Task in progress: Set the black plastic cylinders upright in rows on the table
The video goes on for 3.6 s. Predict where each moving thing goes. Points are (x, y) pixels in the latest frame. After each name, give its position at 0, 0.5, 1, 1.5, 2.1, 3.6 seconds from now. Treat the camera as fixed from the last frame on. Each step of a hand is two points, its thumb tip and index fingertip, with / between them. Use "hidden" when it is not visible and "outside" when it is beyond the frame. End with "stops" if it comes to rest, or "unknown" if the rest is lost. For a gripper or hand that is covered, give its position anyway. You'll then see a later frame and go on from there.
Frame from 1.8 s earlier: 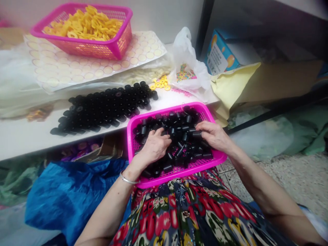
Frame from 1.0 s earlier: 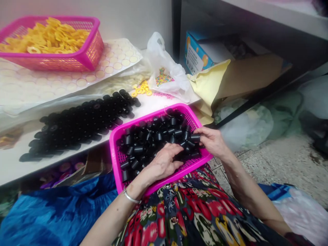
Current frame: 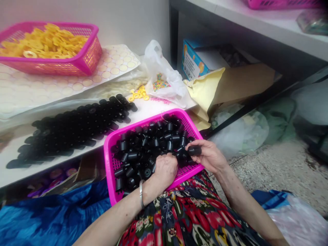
black plastic cylinder: (194, 150) (175, 147) (169, 144) (162, 144) (146, 148) (126, 99)
black plastic cylinder: hidden (163, 152) (157, 153) (149, 154) (144, 152) (108, 150)
left hand: (174, 165)/(173, 164) (171, 156)/(168, 150) (167, 158)/(165, 149) (159, 156)/(157, 147) (155, 153)/(153, 141) (114, 147)/(112, 144)
right hand: (194, 152)/(192, 145) (176, 151)/(172, 140) (171, 149)/(165, 138) (163, 147)/(156, 137) (148, 160)/(142, 140) (129, 102)/(128, 102)

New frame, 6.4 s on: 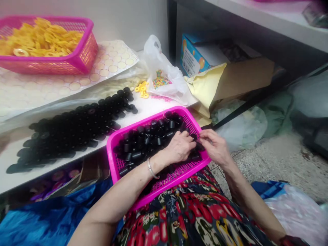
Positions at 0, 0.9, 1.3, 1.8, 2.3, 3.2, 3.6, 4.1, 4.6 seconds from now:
small black plastic cap: hidden (153, 141) (154, 144) (159, 147) (162, 147) hidden hidden hidden hidden
black plastic cylinder: hidden hidden hidden (175, 138) (169, 147) (126, 98) (133, 101) stops
left hand: (189, 151)/(191, 148) (157, 147)/(153, 136) (156, 150)/(156, 138) (160, 149)/(160, 145) (161, 147)/(158, 150) (132, 101)/(131, 98) (136, 102)/(133, 99) (158, 151)/(162, 153) (170, 161)/(171, 160)
right hand: (202, 139)/(199, 140) (188, 151)/(189, 153) (178, 152)/(173, 152) (177, 139)/(177, 130) (170, 152)/(173, 140) (176, 145)/(174, 138) (185, 145)/(182, 144) (183, 164)/(178, 162) (187, 141)/(183, 135)

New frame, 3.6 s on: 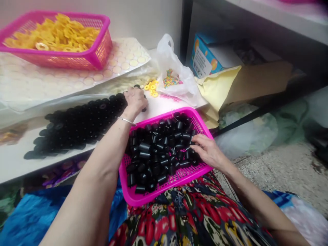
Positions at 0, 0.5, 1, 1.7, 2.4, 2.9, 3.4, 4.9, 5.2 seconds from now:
black plastic cylinder: hidden hidden (192, 143) (196, 143) (187, 139) (191, 147) (194, 144) (166, 126) (149, 102)
small black plastic cap: hidden hidden hidden hidden (172, 147) (181, 146) (177, 145) (150, 137) (129, 131)
left hand: (146, 99)/(142, 96) (165, 150)/(168, 152) (175, 161)/(176, 159) (172, 162)/(175, 153) (178, 155)/(175, 147) (183, 148)/(184, 142) (184, 150)/(177, 141) (159, 139)/(157, 132) (137, 134)/(128, 117)
right hand: (192, 146)/(189, 145) (189, 165)/(183, 162) (196, 143)/(191, 136) (197, 144)/(198, 138) (187, 140)/(185, 139) (183, 153)/(179, 142) (190, 138)/(187, 136) (166, 135)/(158, 125) (148, 108)/(146, 103)

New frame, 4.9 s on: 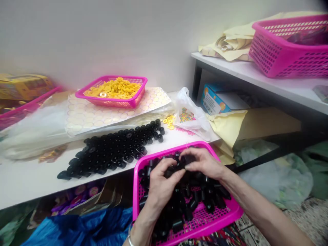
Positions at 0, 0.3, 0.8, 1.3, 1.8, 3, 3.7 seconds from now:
black plastic cylinder: (188, 161) (171, 135) (165, 133) stops
small black plastic cap: (172, 169) (155, 162) (151, 166) (148, 174) (157, 181) (164, 187) (174, 191)
left hand: (181, 173)/(179, 165) (162, 165)/(155, 149) (159, 172)/(152, 160) (157, 180)/(150, 168) (165, 188)/(159, 174) (173, 196)/(166, 180) (183, 202)/(180, 187)
right hand: (186, 168)/(179, 158) (168, 140)/(167, 135) (164, 139)/(164, 133) (182, 169)/(181, 173) (185, 187)/(185, 189) (185, 195)/(183, 194) (191, 197)/(184, 186)

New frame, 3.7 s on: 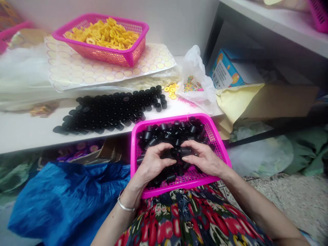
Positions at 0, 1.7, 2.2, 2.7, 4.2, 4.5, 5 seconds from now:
black plastic cylinder: (186, 152) (147, 116) (144, 116) (141, 116) stops
left hand: (177, 162)/(176, 150) (152, 116)/(150, 112) unknown
right hand: (185, 159)/(180, 150) (203, 142)/(203, 138) (271, 188)/(259, 164) (280, 178)/(301, 158) (243, 182)/(247, 171) (236, 155)/(236, 146) (207, 140)/(203, 140)

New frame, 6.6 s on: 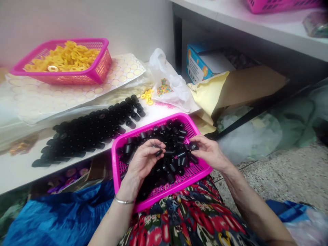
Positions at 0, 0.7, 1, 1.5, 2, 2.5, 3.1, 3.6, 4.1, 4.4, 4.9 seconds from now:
small black plastic cap: (160, 151) (154, 156) (158, 156) (156, 156) (156, 158) (163, 155) (162, 153) (166, 155) hidden hidden hidden
black plastic cylinder: hidden hidden hidden (177, 145) (172, 141) (174, 150) (177, 152) (175, 153) (172, 149) (154, 147) (145, 110)
left hand: (159, 150)/(159, 143) (159, 159)/(161, 157) (165, 159)/(164, 158) (161, 159)/(161, 157) (164, 160)/(164, 153) (170, 160)/(168, 150) (168, 157)/(165, 149) (169, 160)/(174, 152) (173, 159)/(174, 145) (157, 149)/(156, 140) (146, 113)/(147, 112)
right hand: (194, 151)/(191, 141) (186, 153)/(177, 146) (186, 160)/(177, 150) (176, 154)/(171, 144) (175, 147)/(177, 138) (172, 152)/(172, 144) (172, 159)/(169, 146) (172, 159)/(164, 150) (172, 153)/(169, 143) (176, 150)/(173, 138) (180, 149)/(180, 149)

